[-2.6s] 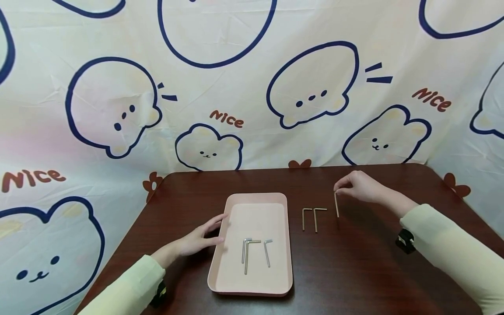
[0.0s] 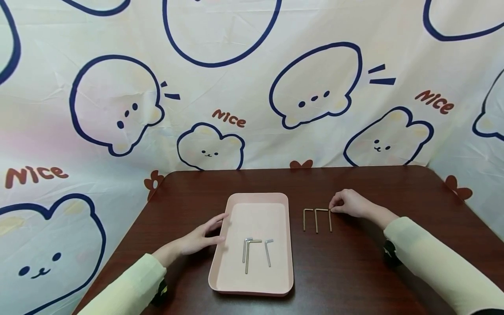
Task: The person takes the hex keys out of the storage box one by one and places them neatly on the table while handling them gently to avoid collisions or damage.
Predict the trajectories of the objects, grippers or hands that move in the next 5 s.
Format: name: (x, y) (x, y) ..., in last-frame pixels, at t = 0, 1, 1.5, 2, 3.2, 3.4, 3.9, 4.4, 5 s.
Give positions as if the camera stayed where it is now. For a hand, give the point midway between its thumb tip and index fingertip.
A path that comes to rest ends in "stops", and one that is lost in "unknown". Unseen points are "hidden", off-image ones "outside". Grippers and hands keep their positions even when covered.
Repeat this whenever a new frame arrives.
right hand: (325, 209) (312, 197) (294, 198) (277, 202) (247, 219) (243, 222) (240, 235) (241, 240) (242, 241)

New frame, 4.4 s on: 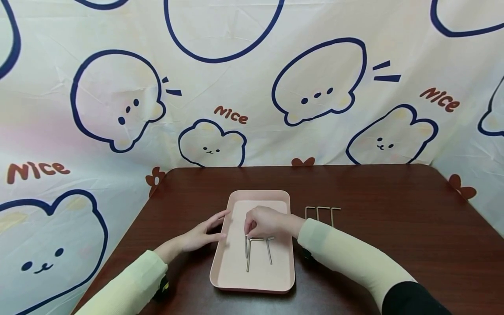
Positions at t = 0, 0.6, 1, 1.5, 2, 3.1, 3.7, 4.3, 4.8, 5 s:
small silver hex key: (246, 246) (246, 247) (247, 244) (248, 240) (252, 230) (269, 222) (289, 212) (313, 206) (332, 204) (339, 203)
right hand: (243, 238) (244, 238) (243, 236) (243, 230) (247, 222) (263, 212) (283, 202) (308, 197) (328, 194) (334, 193)

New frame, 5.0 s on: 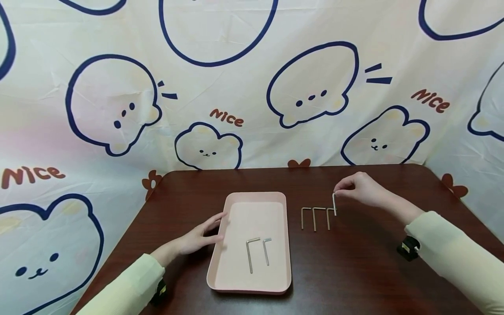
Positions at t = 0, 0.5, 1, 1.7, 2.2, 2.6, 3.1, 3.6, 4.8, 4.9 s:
small silver hex key: (334, 203) (339, 205) (342, 213) (339, 217) stops
right hand: (329, 194) (335, 196) (337, 204) (335, 208) (333, 210) (334, 210) (329, 202) (316, 196) (283, 197) (281, 198)

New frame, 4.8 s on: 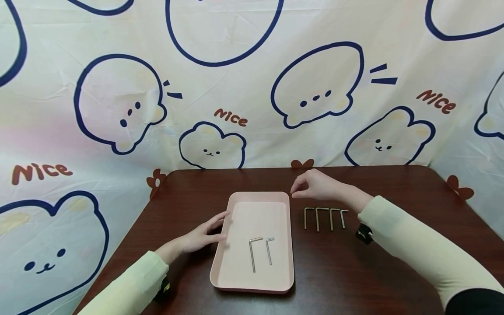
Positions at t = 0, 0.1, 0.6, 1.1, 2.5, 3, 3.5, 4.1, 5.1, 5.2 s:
long metal hex key: (252, 254) (252, 254) (252, 254) (252, 254) (252, 253) (257, 257) (257, 255) (258, 252) (272, 231) (275, 229)
right hand: (287, 197) (284, 197) (272, 202) (264, 210) (249, 242) (251, 244) (252, 241) (251, 238) (268, 216) (271, 214)

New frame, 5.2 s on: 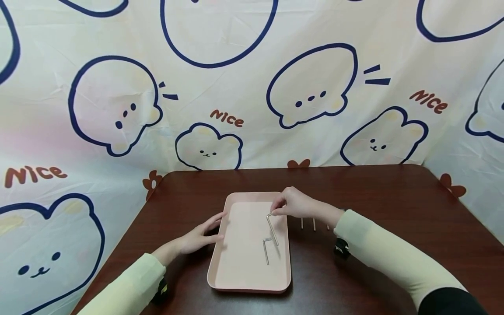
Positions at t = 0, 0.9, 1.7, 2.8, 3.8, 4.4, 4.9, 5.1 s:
long metal hex key: (272, 229) (300, 216) (318, 210) (341, 212) (351, 218) stops
right hand: (267, 214) (296, 204) (317, 197) (340, 200) (348, 206) (346, 209) (344, 205) (339, 202)

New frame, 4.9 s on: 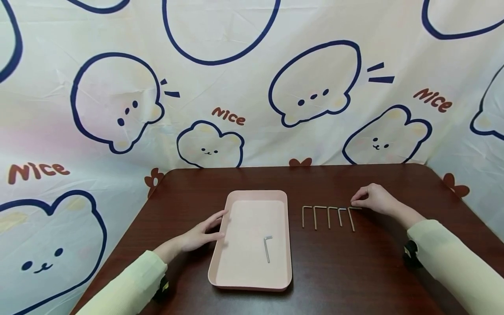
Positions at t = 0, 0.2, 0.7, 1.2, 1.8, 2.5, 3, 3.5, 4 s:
right hand: (346, 204) (341, 201) (324, 199) (308, 200) (288, 202) (272, 210) (265, 220) (260, 235) (261, 238)

